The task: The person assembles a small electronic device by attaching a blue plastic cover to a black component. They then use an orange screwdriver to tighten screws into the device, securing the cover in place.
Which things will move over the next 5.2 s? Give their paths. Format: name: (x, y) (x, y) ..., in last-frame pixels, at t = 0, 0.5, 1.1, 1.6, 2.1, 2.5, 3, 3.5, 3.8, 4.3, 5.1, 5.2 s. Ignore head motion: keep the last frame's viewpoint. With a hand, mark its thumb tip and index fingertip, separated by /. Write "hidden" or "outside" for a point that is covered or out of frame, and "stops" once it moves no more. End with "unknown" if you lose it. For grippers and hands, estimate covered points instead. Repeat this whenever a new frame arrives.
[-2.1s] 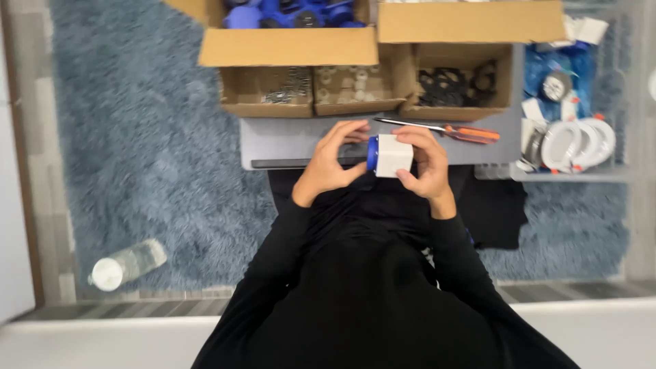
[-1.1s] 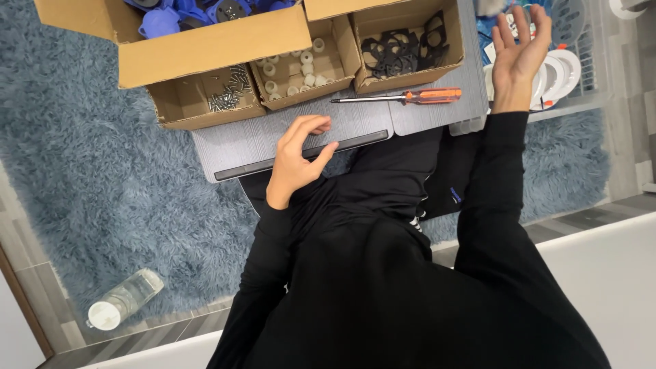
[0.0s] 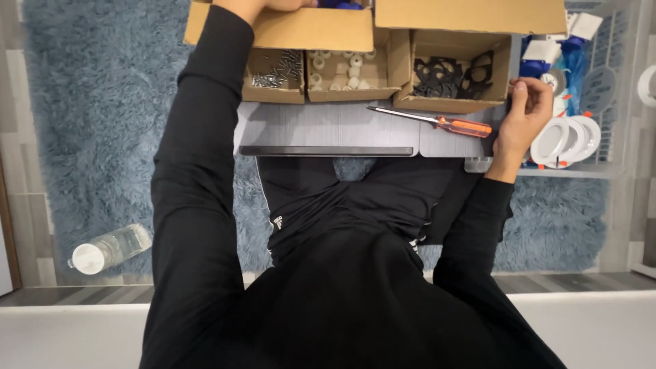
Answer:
black rubber gasket: hidden hidden hidden hidden (442, 74) (475, 97) (389, 139) (367, 135) (366, 134) (364, 131) stops
right hand: (524, 83)/(521, 83) (535, 85)/(530, 83) (443, 79)/(441, 75) (424, 84)/(435, 75) (444, 78)/(444, 74) (476, 98)/(473, 92) (396, 133)/(410, 122) (381, 130)/(378, 130) (372, 146)/(376, 134) (375, 136)/(374, 132) stops

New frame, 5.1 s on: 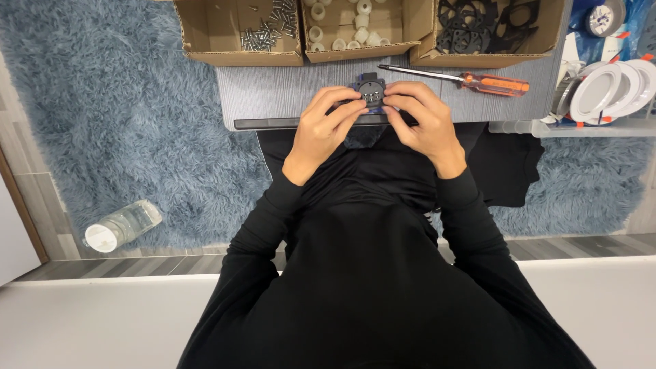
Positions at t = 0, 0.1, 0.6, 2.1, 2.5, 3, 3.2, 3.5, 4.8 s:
left hand: (361, 106)/(364, 103) (362, 106)/(365, 102) (366, 109)/(367, 106) (368, 113)/(370, 104) (362, 111)/(363, 111) (360, 112)/(362, 114) (364, 115)/(362, 115) (367, 114)/(355, 96) (364, 109)/(354, 73)
right hand: (386, 102)/(384, 100) (385, 101)/(384, 99) (387, 99)/(385, 96) (386, 101)/(385, 99) (388, 105)/(384, 104) (390, 106)/(384, 106) (390, 107)/(384, 107) (389, 107)/(384, 108) (440, 50)/(440, 54)

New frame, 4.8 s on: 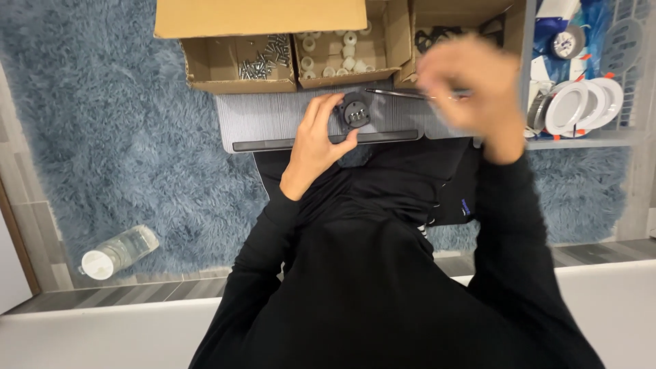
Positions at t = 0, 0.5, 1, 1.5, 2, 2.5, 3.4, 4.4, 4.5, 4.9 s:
blue socket cover with black core: (355, 112) (344, 117) (325, 121) (322, 118) (339, 114) (352, 113) stops
black rubber gasket: (355, 111) (346, 117) (327, 120) (323, 117) hidden hidden hidden hidden hidden hidden
white socket housing: hidden hidden hidden (370, 122) (360, 116) (362, 119) (359, 123) (352, 123) stops
left hand: (353, 128)/(342, 96) (349, 135)/(335, 101) (334, 141)/(312, 107) (329, 139)/(308, 92) (344, 132)/(345, 105) (350, 126)/(358, 104) (362, 125)/(357, 113) stops

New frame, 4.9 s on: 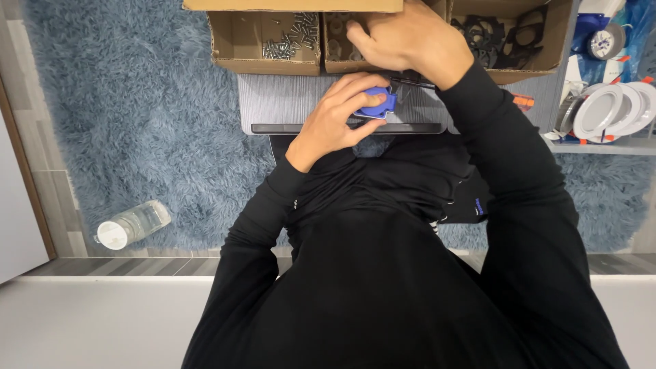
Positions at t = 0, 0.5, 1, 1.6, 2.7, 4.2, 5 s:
blue socket cover with black core: (376, 103) (378, 102) (377, 101) (376, 103) (391, 124) (395, 149) (400, 141)
white socket housing: (374, 114) (377, 113) (377, 109) (377, 111) (397, 101) (404, 129) (397, 109)
small white threaded plug: hidden (404, 33) (426, 110) (401, 108) (409, 104) hidden hidden
left hand: (387, 119)/(381, 103) (388, 118)/(382, 104) (385, 120)/(387, 100) (384, 121)/(382, 80) (395, 138)/(390, 111) (397, 161)/(393, 127) (397, 140)/(403, 128)
right hand: (354, 24)/(386, 47) (398, 63)/(401, 35) (417, 113)/(422, 99) (400, 114)/(401, 101) (415, 106)/(411, 98) (414, 142)/(413, 122) (427, 107)/(415, 131)

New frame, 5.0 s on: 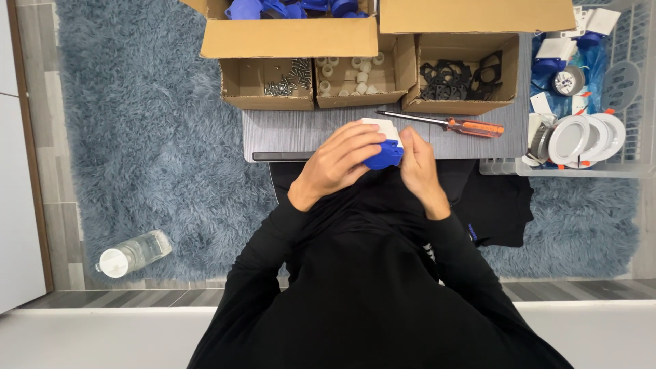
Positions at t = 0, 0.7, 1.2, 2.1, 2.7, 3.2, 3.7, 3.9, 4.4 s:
blue socket cover with black core: (382, 155) (371, 131) (370, 131) (363, 138) (369, 128) stops
white socket housing: (380, 131) (371, 136) stops
orange screwdriver: (451, 124) (450, 124) (477, 131) (311, 78) (388, 102) (430, 117) (428, 120) (432, 120) (442, 116)
small metal screw: hidden hidden hidden hidden (288, 83) (322, 102) (322, 110) (324, 113) (337, 123)
left hand: (382, 157)/(385, 144) (378, 148)/(368, 117) (379, 150)/(367, 116) (375, 147)/(361, 120) (372, 148)/(357, 119) (312, 113)/(308, 93) (321, 115)/(322, 106) (323, 116)/(325, 109) (337, 125)/(339, 122)
right hand: (409, 132)/(401, 153) (460, 133)/(474, 121) (506, 137)/(540, 124) (324, 88)/(325, 78) (427, 108)/(441, 99) (480, 123)/(490, 113) (475, 123)/(488, 117) (479, 124)/(494, 115) (500, 117)/(528, 96)

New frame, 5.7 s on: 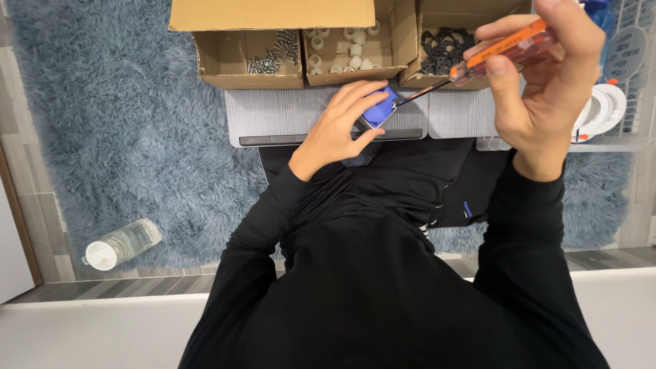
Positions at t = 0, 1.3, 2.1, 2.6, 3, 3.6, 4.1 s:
orange screwdriver: (458, 75) (436, 76) (438, 78) (436, 75) (432, 82) (436, 77) (432, 87)
right hand: (493, 52)/(543, 3) (458, 78)/(476, 6) (463, 79)/(476, 5) (418, 65)/(474, 10) (449, 85)/(466, 14) (413, 60)/(479, 15) (465, 90)/(463, 34)

